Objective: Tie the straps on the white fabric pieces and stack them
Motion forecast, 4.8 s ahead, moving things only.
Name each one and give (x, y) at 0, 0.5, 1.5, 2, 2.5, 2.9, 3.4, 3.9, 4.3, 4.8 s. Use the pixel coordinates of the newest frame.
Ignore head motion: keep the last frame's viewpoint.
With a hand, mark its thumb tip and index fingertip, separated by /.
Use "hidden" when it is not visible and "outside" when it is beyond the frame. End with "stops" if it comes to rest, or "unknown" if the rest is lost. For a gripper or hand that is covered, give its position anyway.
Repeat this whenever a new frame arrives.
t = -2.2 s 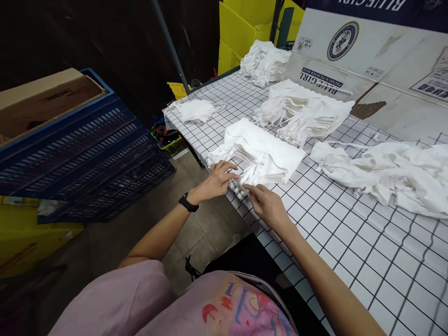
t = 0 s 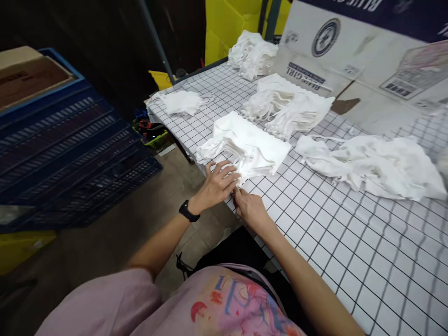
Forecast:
white fabric bra top with straps: hidden hidden (407, 175) (397, 243) (331, 232) (337, 229) (370, 249) (423, 271) (438, 248) (421, 247)
left hand: (233, 182)/(239, 178) (249, 178)/(252, 179) (392, 162)/(378, 150) (363, 210)/(364, 167) (322, 209)/(329, 182) (308, 211)/(315, 202) (342, 221)/(349, 223) (341, 192)/(359, 195) (341, 180)/(360, 184) (339, 170)/(358, 172)
right hand: (238, 204)/(231, 189) (324, 186)/(316, 184) outside outside (349, 256)/(349, 243) (313, 245)/(310, 244) (429, 260)/(410, 252) outside outside outside

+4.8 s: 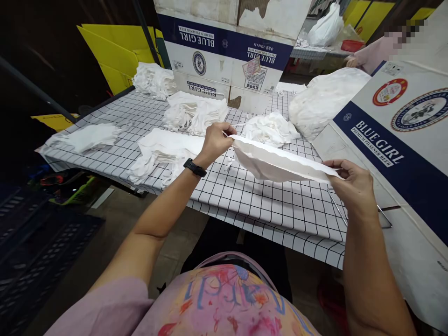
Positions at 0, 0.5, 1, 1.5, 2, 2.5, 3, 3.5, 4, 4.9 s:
white fabric bra top with straps: (279, 162) (265, 166) (261, 164) (257, 167) (263, 173) (281, 169) (291, 166) (304, 176) (270, 188) (268, 190)
left hand: (229, 140)/(237, 137) (250, 142)/(251, 137) (258, 144)/(258, 141) (254, 142)/(255, 140) (262, 156)/(272, 155) (265, 157)/(268, 156) (247, 163)/(248, 164) (248, 156)/(244, 154) (242, 169)/(238, 165) (238, 173)/(237, 172)
right hand: (326, 175)/(322, 165) (298, 168)/(304, 160) (250, 173)/(254, 169) (248, 190)/(247, 188) (266, 162)/(275, 144) (298, 149)/(290, 136) (372, 154)/(360, 128) (387, 186)/(371, 176) (299, 181)/(302, 181) (298, 185)/(299, 187)

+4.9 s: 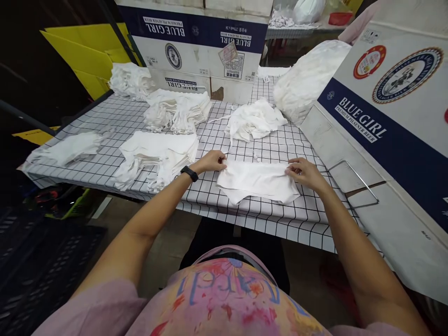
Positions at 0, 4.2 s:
white fabric bra top with straps: (256, 181) (279, 254)
left hand: (225, 167)/(223, 166) (202, 199)/(200, 191)
right hand: (287, 172)/(288, 174) (361, 228)/(372, 223)

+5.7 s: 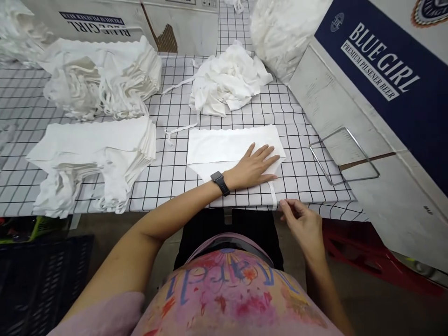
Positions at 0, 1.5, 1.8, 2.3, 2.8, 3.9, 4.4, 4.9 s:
right hand: (282, 200)/(280, 208) (287, 247)/(287, 233) (283, 206)/(280, 206) (279, 211)/(279, 207) (291, 263)/(282, 255) (312, 264)/(304, 245) (281, 197)/(276, 193) (269, 165)/(269, 168)

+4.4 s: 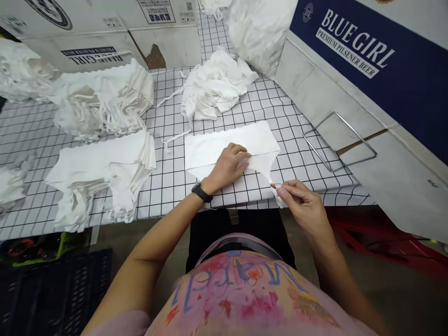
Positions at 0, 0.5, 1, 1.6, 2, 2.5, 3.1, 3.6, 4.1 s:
left hand: (246, 162)/(251, 158) (246, 153)/(249, 157) (249, 151)/(248, 155) (249, 150)/(247, 156) (249, 149)/(246, 157) (248, 148)/(244, 159) (247, 150)/(243, 161) (245, 150)/(244, 159) (205, 177)/(210, 177)
right hand: (277, 189)/(273, 187) (263, 160)/(264, 163) (254, 151)/(255, 158) (253, 151)/(255, 157) (253, 150)/(255, 157) (251, 152)/(253, 158) (244, 154)/(251, 160) (249, 154)/(254, 158) (230, 217)/(231, 220)

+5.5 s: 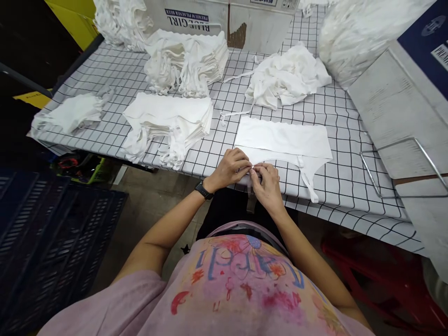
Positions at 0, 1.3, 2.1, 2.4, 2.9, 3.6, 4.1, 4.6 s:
left hand: (251, 167)/(251, 168) (249, 166)/(249, 170) (268, 194)/(276, 183) (281, 193)/(276, 195) (275, 185)/(275, 188) (261, 144)/(261, 146) (264, 141)/(260, 147) (264, 142)/(258, 150)
right hand: (251, 170)/(249, 172) (282, 233)/(274, 232) (278, 193)/(272, 189) (269, 197)/(262, 198) (275, 178)/(271, 179) (263, 147)/(262, 156) (263, 140)/(263, 150) (263, 142)/(264, 151)

